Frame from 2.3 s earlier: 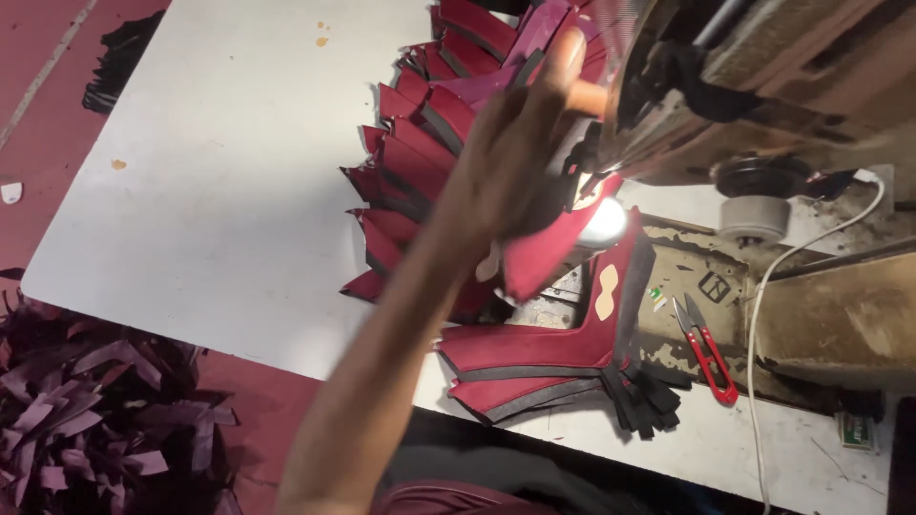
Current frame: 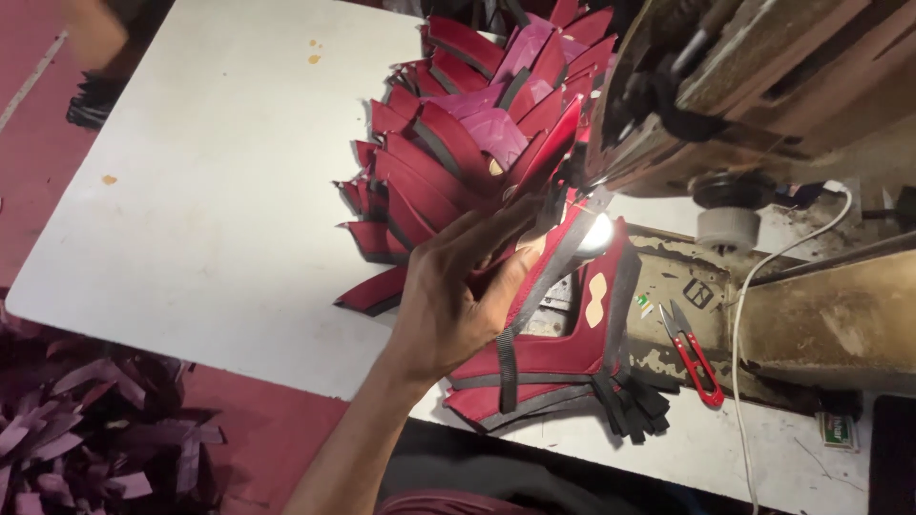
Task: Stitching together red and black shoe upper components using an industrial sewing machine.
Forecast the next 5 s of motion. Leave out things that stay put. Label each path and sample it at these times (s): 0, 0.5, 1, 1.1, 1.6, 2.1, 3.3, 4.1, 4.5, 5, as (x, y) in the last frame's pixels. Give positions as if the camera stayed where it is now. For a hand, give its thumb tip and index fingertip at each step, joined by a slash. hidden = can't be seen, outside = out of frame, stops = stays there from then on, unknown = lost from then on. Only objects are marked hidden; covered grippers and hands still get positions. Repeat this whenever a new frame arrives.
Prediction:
red and black shoe upper: (541, 265) (516, 187) (468, 243) stops
red and black shoe upper: (577, 339) (577, 339) (575, 340) (573, 342) (600, 423) (536, 321) (499, 282) (546, 299) (513, 285) (492, 266)
left hand: (533, 257)/(543, 199) (510, 171)/(537, 152) (559, 375)/(565, 331) (552, 377)/(563, 329) (574, 501)/(557, 467) (510, 287)/(495, 250) (492, 269)/(508, 212) (526, 281)/(505, 226) (507, 262)/(521, 209) (502, 247)/(546, 197)

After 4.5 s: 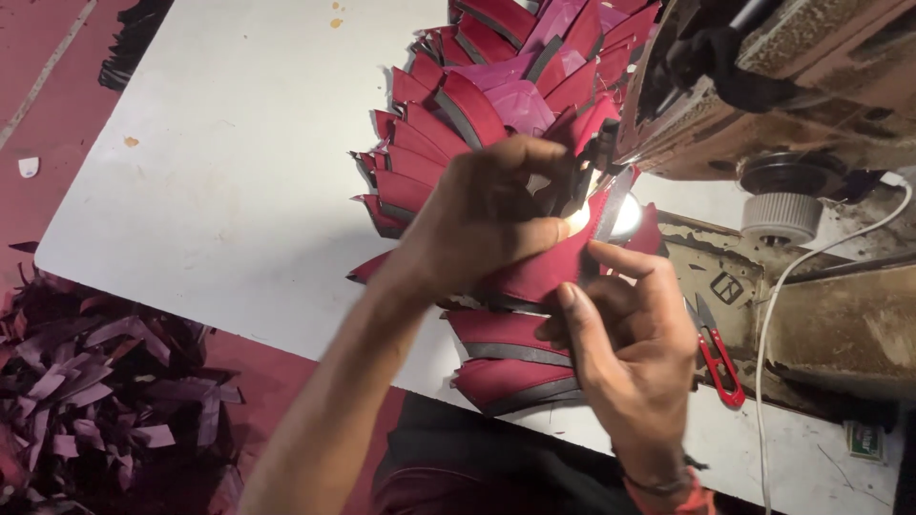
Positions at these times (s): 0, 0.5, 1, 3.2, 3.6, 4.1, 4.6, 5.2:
red and black shoe upper: (555, 260) (532, 240) (559, 260) (601, 208) (587, 208) (572, 209) (573, 215) (564, 214)
left hand: (558, 232)/(578, 176) (551, 217)/(603, 166) (551, 217)/(552, 126) (537, 228)/(547, 214) (523, 232)/(533, 216) (533, 233)/(537, 225) (573, 237)/(558, 222) (563, 204)/(597, 113)
right hand: (563, 298)/(590, 256) (547, 277)/(579, 239) (600, 257)/(593, 214) (915, 397)/outside (516, 307)/(557, 247) (521, 291)/(550, 246) (590, 322)/(614, 253) (507, 282)/(529, 249)

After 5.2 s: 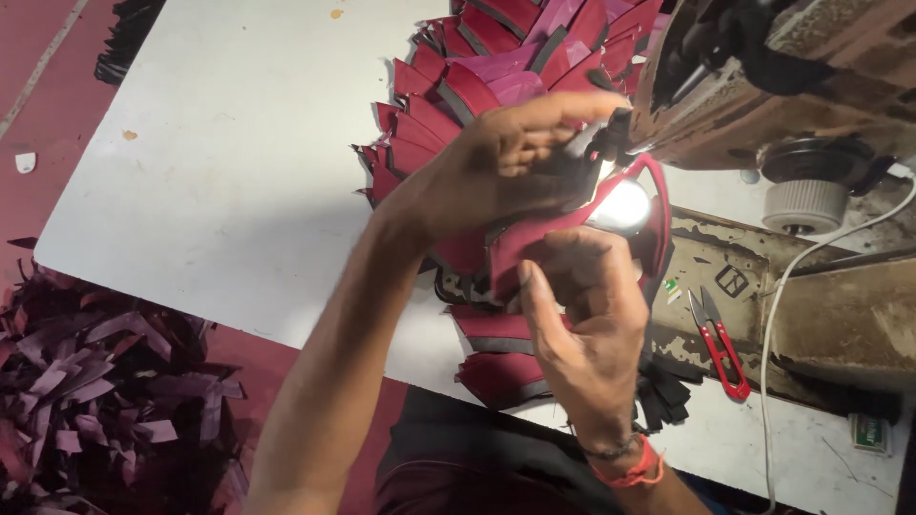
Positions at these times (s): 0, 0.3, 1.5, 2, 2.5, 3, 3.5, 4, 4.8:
red and black shoe upper: (580, 207) (573, 189) (577, 180) (590, 176) (599, 199) (580, 274) (575, 232) (579, 229) (604, 215)
left hand: (581, 198)/(615, 105) (571, 207)/(585, 129) (575, 190)/(568, 119) (584, 181)/(578, 116) (631, 41)/(655, 125) (590, 198)/(580, 154) (578, 221)/(592, 191) (589, 220)/(587, 190) (626, 223)/(605, 180)
right hand: (523, 277)/(545, 244) (576, 288)/(578, 243) (868, 325)/(837, 286) unknown

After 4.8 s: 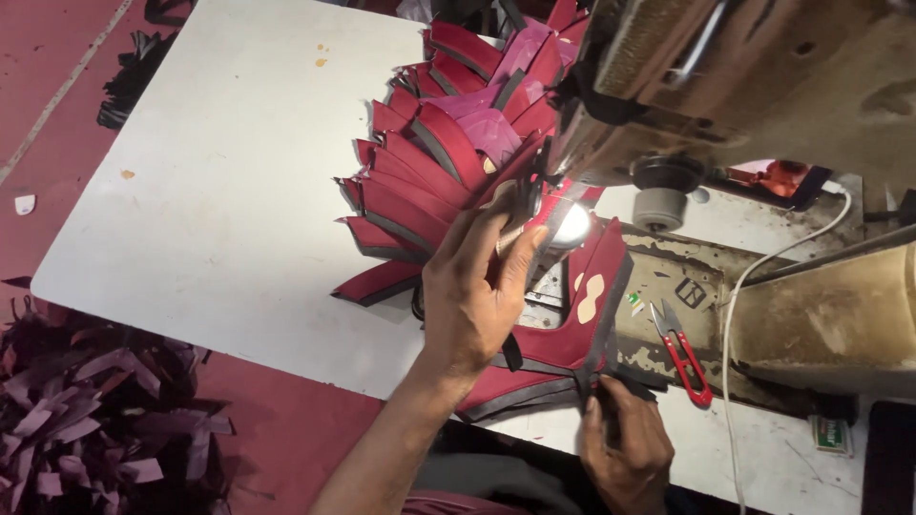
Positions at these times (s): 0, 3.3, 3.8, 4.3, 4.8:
red and black shoe upper: (532, 229) (485, 217) (469, 239) stops
red and black shoe upper: (572, 336) (572, 336) (570, 344) (536, 401) (520, 318)
left hand: (539, 234)/(516, 197) (488, 227)/(490, 213) (552, 371)/(567, 323) (535, 409)/(514, 372) (516, 246)/(512, 206)
right hand: (596, 406)/(607, 379) outside (652, 368)/(673, 331) (580, 412)/(557, 378) (539, 322)/(545, 274)

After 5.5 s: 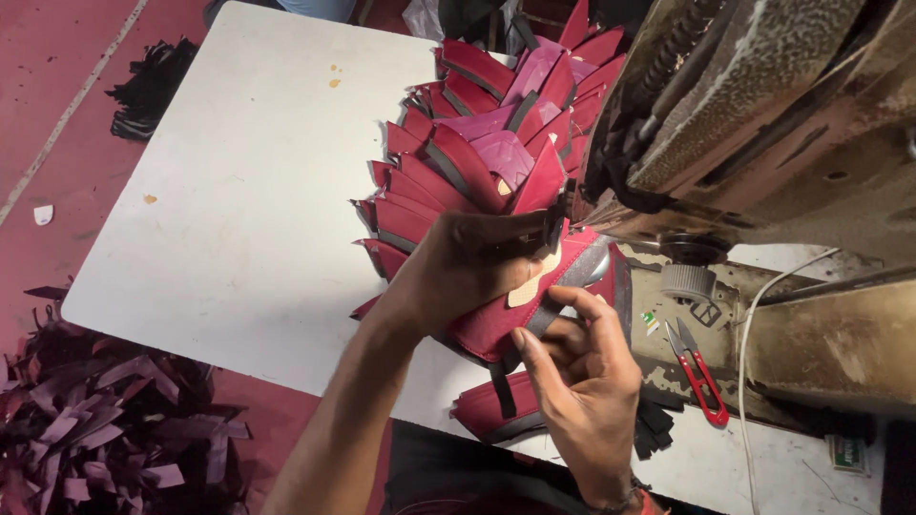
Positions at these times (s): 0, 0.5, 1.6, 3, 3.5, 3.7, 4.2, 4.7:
red and black shoe upper: (515, 308) (507, 305) (499, 303) (509, 305) (508, 289) (521, 295) (543, 293) (556, 279)
left hand: (527, 271)/(551, 228) (530, 268)/(555, 234) (506, 281)/(539, 225) (524, 282)/(557, 241) (528, 262)/(557, 196) (530, 263)/(545, 188) (523, 255)/(516, 184) (521, 252)/(514, 179)
right hand: (518, 343)/(548, 293) (506, 338)/(536, 292) (499, 334)/(524, 282) (519, 335)/(530, 311) (523, 319)/(534, 288) (544, 315)/(548, 275) (583, 282)/(574, 254) (644, 309)/(663, 274)

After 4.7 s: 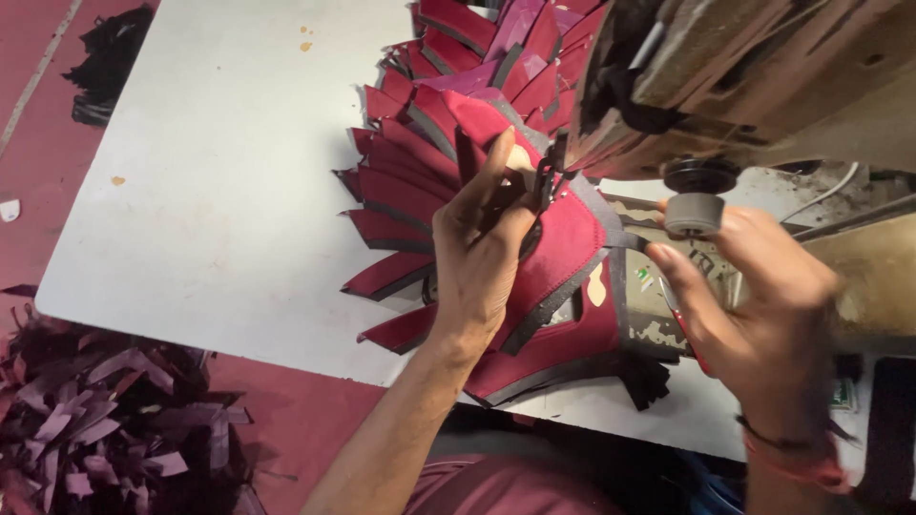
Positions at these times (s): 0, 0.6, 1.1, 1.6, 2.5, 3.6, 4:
red and black shoe upper: (565, 236) (566, 206) (550, 214) (546, 217) (546, 229) (535, 206) (543, 198)
left hand: (527, 211)/(514, 134) (536, 206)/(537, 202) (518, 229)/(528, 210) (518, 230)/(518, 223) (544, 251)/(533, 225) (526, 222)/(528, 152) (534, 203)/(520, 136)
right hand: (660, 259)/(679, 220) (580, 294)/(591, 242) (576, 260)/(559, 216) (554, 295)/(563, 237) (578, 322)/(579, 271) (554, 292)/(541, 270) (582, 272)/(569, 254)

